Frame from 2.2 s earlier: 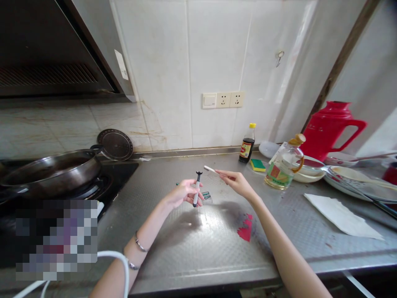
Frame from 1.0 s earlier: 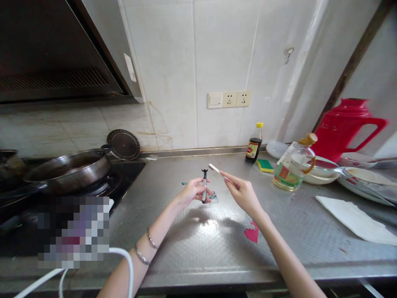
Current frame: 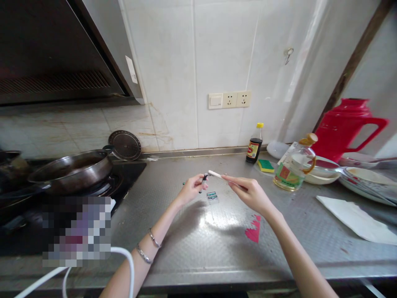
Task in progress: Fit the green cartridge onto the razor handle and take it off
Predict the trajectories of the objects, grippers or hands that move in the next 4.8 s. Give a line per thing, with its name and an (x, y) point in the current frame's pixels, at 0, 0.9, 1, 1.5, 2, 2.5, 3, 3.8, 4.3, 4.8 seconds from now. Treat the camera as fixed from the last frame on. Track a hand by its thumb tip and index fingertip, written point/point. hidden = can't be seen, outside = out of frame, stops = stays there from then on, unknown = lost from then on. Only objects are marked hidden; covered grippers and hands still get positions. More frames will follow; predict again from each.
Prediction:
grey and black razor handle: (202, 184) (201, 182) (201, 183) (206, 186) (205, 187) (194, 176) (191, 175) (190, 175) (192, 176) (194, 178)
white toothbrush: (223, 177) (222, 177) (221, 176) (221, 171) (222, 172) (225, 187) (208, 206) (211, 208) (214, 210) (214, 210)
left hand: (207, 185)/(208, 181) (205, 186)/(206, 178) (208, 187)/(206, 179) (210, 187)/(210, 182) (209, 188)/(210, 183) (197, 178)/(198, 172) (194, 177)/(194, 170) (194, 177)/(194, 170) (195, 178)/(196, 172) (198, 180)/(198, 174)
right hand: (231, 184)/(223, 177) (229, 185)/(221, 176) (228, 184)/(220, 174) (228, 179)/(220, 171) (229, 177)/(222, 170) (229, 191)/(223, 190) (216, 211)/(209, 209) (219, 209)/(212, 210) (220, 200)/(213, 193) (218, 204)/(210, 189)

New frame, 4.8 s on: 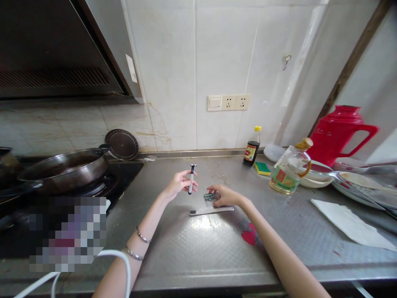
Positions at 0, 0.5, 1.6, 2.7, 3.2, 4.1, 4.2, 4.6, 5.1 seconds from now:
green razor cartridge: (208, 195) (209, 195) (208, 195) (208, 195) (208, 195) (205, 175) (205, 175) (201, 176) (200, 179)
left hand: (196, 182)/(196, 175) (198, 183)/(198, 176) (198, 183)/(198, 177) (198, 183)/(198, 177) (195, 181)/(193, 178) (201, 180)/(200, 180) (203, 181)/(202, 181) (203, 181)/(204, 181) (202, 184)/(200, 185)
right hand: (215, 206)/(207, 191) (214, 195)/(211, 197) (212, 199)/(210, 199) (213, 197)/(211, 199) (213, 197)/(210, 199) (208, 175)/(205, 177) (207, 176)/(204, 178) (203, 178)/(201, 179) (207, 178)/(200, 172)

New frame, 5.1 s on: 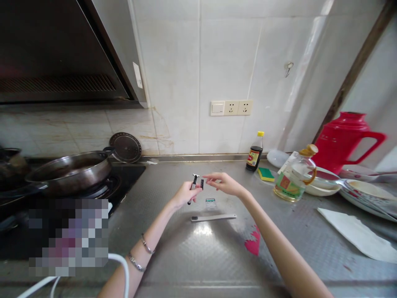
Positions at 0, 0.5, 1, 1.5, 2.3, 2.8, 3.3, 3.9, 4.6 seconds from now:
grey and black razor handle: (193, 188) (194, 190) (190, 187) (190, 186) (191, 183) (204, 191) (204, 191) (205, 193) (206, 194)
green razor cartridge: (202, 184) (204, 187) (203, 187) (203, 186) (209, 175) stops
left hand: (204, 189)/(202, 190) (204, 192)/(202, 193) (201, 187)/(199, 189) (200, 186)/(199, 188) (194, 177)/(198, 179) (211, 192)/(207, 191) (210, 191)/(207, 190) (211, 193)/(208, 191) (212, 194)/(209, 192)
right hand: (209, 183)/(202, 177) (207, 186)/(201, 185) (207, 187)/(204, 185) (208, 188)/(204, 185) (214, 178)/(212, 176) (213, 178)/(210, 176) (212, 179)/(209, 176) (214, 180)/(210, 177) (213, 182)/(210, 180)

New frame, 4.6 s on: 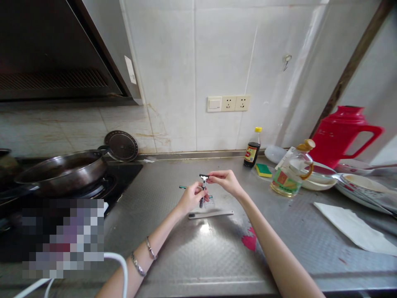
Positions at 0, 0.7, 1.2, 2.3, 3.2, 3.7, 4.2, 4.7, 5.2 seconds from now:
grey and black razor handle: (203, 191) (203, 192) (202, 191) (194, 194) (193, 195) (192, 186) stops
green razor cartridge: (204, 175) (205, 176) (205, 174) (193, 183) stops
green razor cartridge: (182, 187) (182, 187) (182, 187) (182, 187) (183, 188) (191, 183) (206, 194) (207, 195) (208, 196)
left hand: (208, 191)/(206, 190) (208, 191)/(206, 191) (208, 189)/(207, 189) (175, 180)/(177, 181) (180, 187)/(182, 188) (187, 184)/(190, 185) (204, 195)/(206, 195) (206, 196)/(207, 196) (206, 206)/(206, 188)
right hand: (210, 179)/(206, 178) (210, 181)/(207, 180) (210, 179)/(207, 174) (195, 201)/(197, 201) (189, 201)/(196, 200) (209, 180)/(208, 183) (210, 188)/(209, 191) (209, 194)/(209, 198) (212, 194)/(212, 197)

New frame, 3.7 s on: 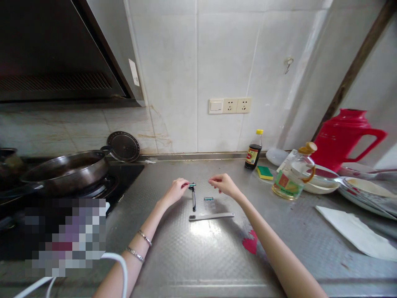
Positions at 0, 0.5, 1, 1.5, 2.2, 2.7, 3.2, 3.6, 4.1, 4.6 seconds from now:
grey and black razor handle: (194, 199) (194, 199) (194, 199) (194, 199) (194, 199) (194, 199) (194, 199) (194, 199) (194, 199) (202, 198)
green razor cartridge: (192, 185) (206, 196) (208, 197) (209, 198) (208, 198) (208, 198) (209, 198) (209, 198) (214, 195) (255, 193)
clear plastic cartridge case: (209, 200) (209, 200) (209, 200) (209, 200) (209, 200) (209, 200) (209, 200) (210, 201) (214, 198) (256, 196)
left hand: (188, 185)/(191, 186) (205, 196)/(207, 197) (206, 198)/(208, 198) (207, 208)/(207, 190) (207, 208)/(207, 189) (207, 208)/(207, 190) (207, 208)/(208, 191) (201, 192)/(201, 184) (188, 190)/(187, 195) (197, 195)/(190, 203)
right hand: (210, 182)/(209, 185) (211, 190)/(210, 192) (210, 196)/(210, 200) (213, 196)/(213, 199) (212, 198)/(211, 201) (212, 199)/(209, 201) (214, 194)/(212, 197) (212, 207)/(206, 191) (217, 204)/(211, 189) (261, 203)/(251, 187)

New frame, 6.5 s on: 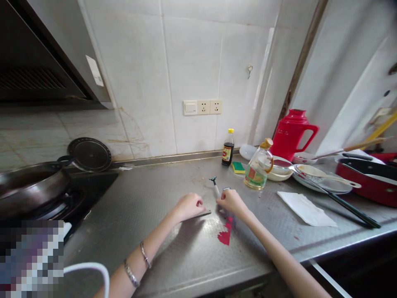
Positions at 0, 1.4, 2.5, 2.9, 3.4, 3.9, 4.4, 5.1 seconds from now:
white toothbrush: (194, 216) (199, 215) (227, 190) (228, 195) (226, 197) stops
left hand: (204, 208)/(202, 209) (196, 215)/(199, 218) (201, 198)/(205, 194) (185, 197)/(188, 194) (178, 197)/(180, 196) (177, 197)/(179, 197) (176, 196)/(178, 196) (169, 196)/(167, 189)
right hand: (220, 200)/(223, 205) (233, 196)/(223, 185) (228, 199)/(233, 206) (230, 202)/(235, 207) (227, 202)/(236, 211) (227, 199)/(234, 207) (225, 186)/(228, 193) (189, 192)/(190, 187)

